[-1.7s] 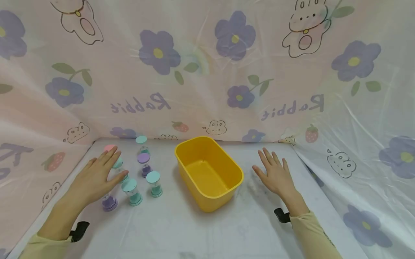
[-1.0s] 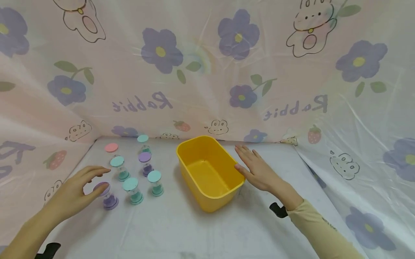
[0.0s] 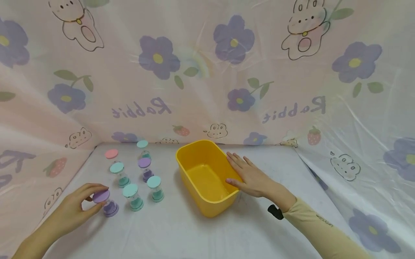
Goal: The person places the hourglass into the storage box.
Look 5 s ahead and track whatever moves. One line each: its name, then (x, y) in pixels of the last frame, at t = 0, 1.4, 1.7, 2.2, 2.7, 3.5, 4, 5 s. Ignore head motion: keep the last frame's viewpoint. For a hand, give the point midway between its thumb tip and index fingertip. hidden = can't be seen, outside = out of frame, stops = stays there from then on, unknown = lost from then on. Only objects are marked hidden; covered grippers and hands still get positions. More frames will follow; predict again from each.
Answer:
purple hourglass: (106, 203) (125, 160) (143, 149) (177, 140) (204, 150) (204, 161) stops
left hand: (106, 200) (125, 153) (143, 141) (181, 132) (208, 145) (210, 157) (209, 157) (172, 151)

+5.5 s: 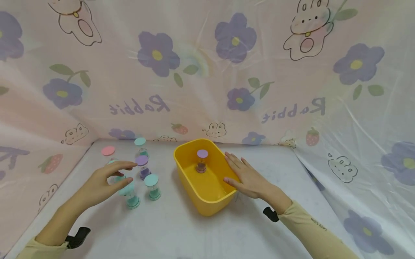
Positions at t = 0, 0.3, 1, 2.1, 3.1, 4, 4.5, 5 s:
teal hourglass: (130, 195) (130, 195) (131, 196) (125, 181) (167, 149) (205, 155) (211, 163) (212, 167)
left hand: (135, 174) (130, 186) (131, 191) (123, 173) (166, 141) (209, 148) (216, 158) (217, 162)

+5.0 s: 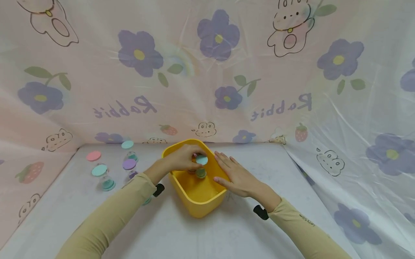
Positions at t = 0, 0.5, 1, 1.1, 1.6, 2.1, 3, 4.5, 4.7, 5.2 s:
teal hourglass: (141, 193) (141, 193) (141, 193) (141, 193) (141, 193) (141, 193) (141, 193) (142, 192) (144, 190) (149, 180)
left hand: (206, 163) (206, 164) (204, 165) (204, 165) (205, 156) (191, 148) (147, 173) (145, 186) (146, 183) (152, 174)

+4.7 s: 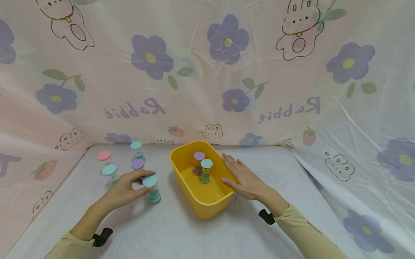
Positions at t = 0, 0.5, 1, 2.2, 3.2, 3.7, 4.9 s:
teal hourglass: (152, 189) (158, 180) (166, 169) (202, 167) (213, 177) (214, 180) (213, 181)
left hand: (155, 183) (160, 174) (168, 163) (207, 163) (220, 175) (221, 177) (213, 162)

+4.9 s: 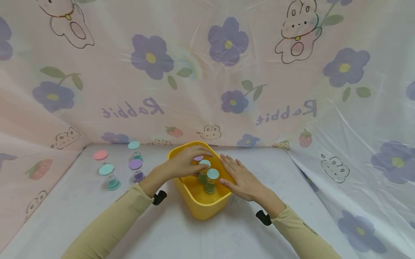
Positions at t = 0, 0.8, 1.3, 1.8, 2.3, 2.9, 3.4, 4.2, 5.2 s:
purple hourglass: (137, 170) (137, 170) (137, 170) (137, 172) (137, 172) (139, 173) (144, 168) (155, 158) (186, 160)
left hand: (212, 162) (156, 152) (142, 158) (138, 163) (138, 165) (139, 166) (145, 161) (155, 150) (189, 151)
right hand: (222, 170) (224, 173) (227, 177) stops

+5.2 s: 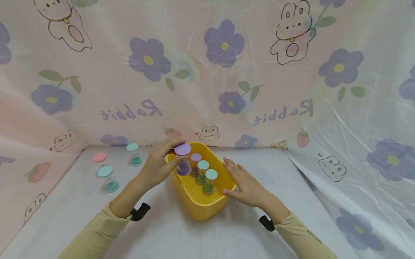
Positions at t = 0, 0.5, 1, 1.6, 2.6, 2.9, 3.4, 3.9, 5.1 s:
purple hourglass: (184, 160) (200, 170) (212, 180) (218, 187) (218, 189) stops
left hand: (187, 152) (206, 165) (217, 177) (224, 186) (224, 188) (222, 186) (207, 162) (163, 139) (132, 146)

